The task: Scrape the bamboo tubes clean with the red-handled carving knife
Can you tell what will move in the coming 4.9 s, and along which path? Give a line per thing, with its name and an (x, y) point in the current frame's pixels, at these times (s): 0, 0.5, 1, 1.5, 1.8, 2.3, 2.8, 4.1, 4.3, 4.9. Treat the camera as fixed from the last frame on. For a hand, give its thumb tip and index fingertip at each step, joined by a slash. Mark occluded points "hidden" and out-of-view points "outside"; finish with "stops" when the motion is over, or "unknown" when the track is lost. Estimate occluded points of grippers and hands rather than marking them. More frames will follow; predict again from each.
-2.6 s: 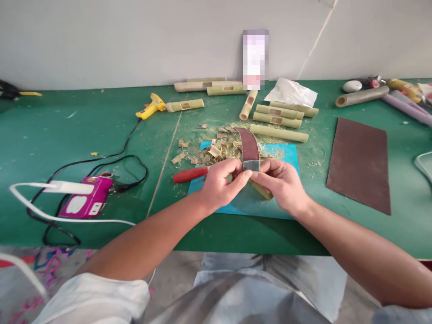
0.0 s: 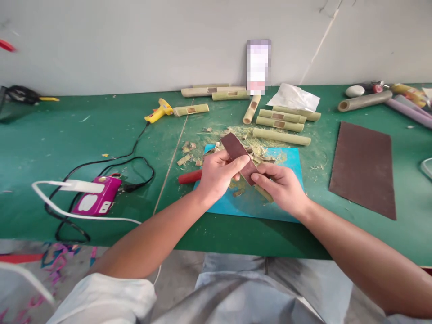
long brown sandpaper strip: (238, 155) (231, 146) (172, 79) (179, 107) (181, 119) stops
small brown sandpaper piece: hidden hidden (265, 163) (262, 167) (255, 171) (243, 154) (243, 164) (257, 174) stops
left hand: (247, 156)/(241, 166) (244, 149)/(240, 165) (188, 78)/(187, 85) unknown
right hand: (253, 176)/(255, 186) (256, 173)/(259, 183) (267, 164)/(264, 170) (262, 169)/(260, 170) (256, 175)/(260, 176) (253, 180)/(261, 175) (257, 174)/(262, 168) (260, 175)/(260, 178) (259, 176)/(259, 180) (260, 177)/(266, 185)

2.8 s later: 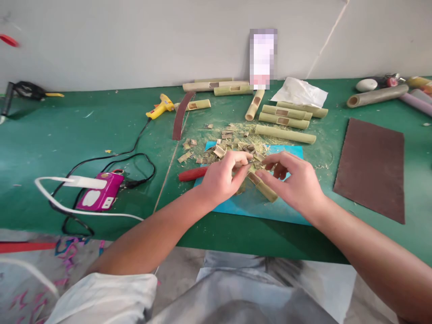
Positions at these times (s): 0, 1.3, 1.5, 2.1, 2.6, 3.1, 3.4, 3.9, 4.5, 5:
small brown sandpaper piece: (243, 163) (258, 173) (257, 173) (258, 174) (260, 175) (230, 163) (235, 165) (237, 166) hidden hidden
left hand: (246, 166)/(244, 166) (257, 176)/(252, 179) (257, 175)/(249, 181) (256, 175)/(250, 182) (264, 178)/(256, 179) (238, 160)/(238, 161) (243, 163)/(244, 162) (246, 165)/(248, 162) stops
right hand: (257, 173)/(262, 167) (261, 175)/(260, 178) (259, 175)/(259, 179) (260, 176)/(266, 185) (262, 177)/(266, 184) (262, 190)/(268, 190) stops

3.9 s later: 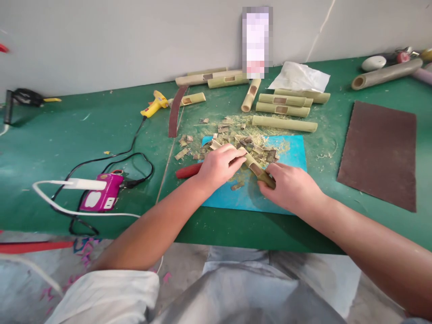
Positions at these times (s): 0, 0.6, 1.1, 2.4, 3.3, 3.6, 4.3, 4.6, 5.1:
left hand: (244, 158)/(247, 156) (244, 159)/(247, 156) (244, 159)/(247, 156) (245, 160)/(246, 159) (252, 169)/(252, 167) (251, 169)/(251, 167) (250, 170)/(252, 168) (249, 168)/(250, 165) (246, 165)/(247, 166)

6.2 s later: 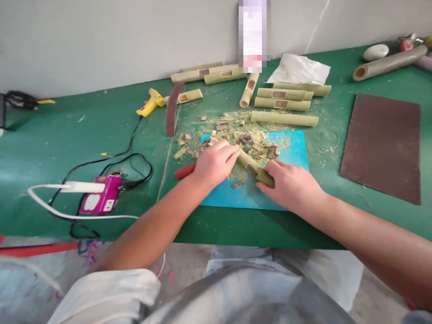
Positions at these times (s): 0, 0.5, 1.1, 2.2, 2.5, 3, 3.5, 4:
left hand: (240, 155)/(241, 153) (240, 156)/(242, 154) (245, 162)/(247, 160) (242, 160)/(245, 157) stops

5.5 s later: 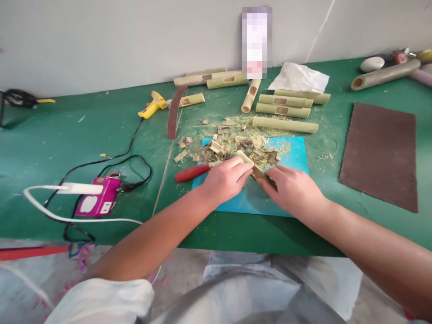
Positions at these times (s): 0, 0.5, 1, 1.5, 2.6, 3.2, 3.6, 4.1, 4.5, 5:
left hand: (245, 163)/(247, 161) (246, 162)/(247, 159) (247, 165)/(249, 160) (249, 169)/(253, 162) (251, 168)/(255, 163) (251, 168)/(256, 162) (244, 162)/(248, 156) (245, 163)/(250, 157) (250, 170)/(253, 163) (250, 171)/(254, 166)

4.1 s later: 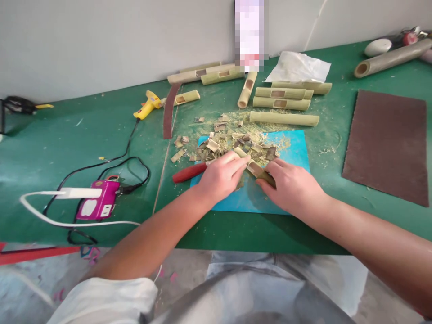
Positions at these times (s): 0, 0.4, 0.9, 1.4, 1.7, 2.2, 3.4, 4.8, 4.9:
left hand: (242, 161)/(248, 155) (248, 168)/(251, 160) (247, 168)/(253, 163) (247, 166)/(250, 162) (241, 161)/(246, 156) (234, 154)/(238, 149) (237, 157)/(240, 151) (240, 162)/(245, 157) (240, 162)/(246, 158)

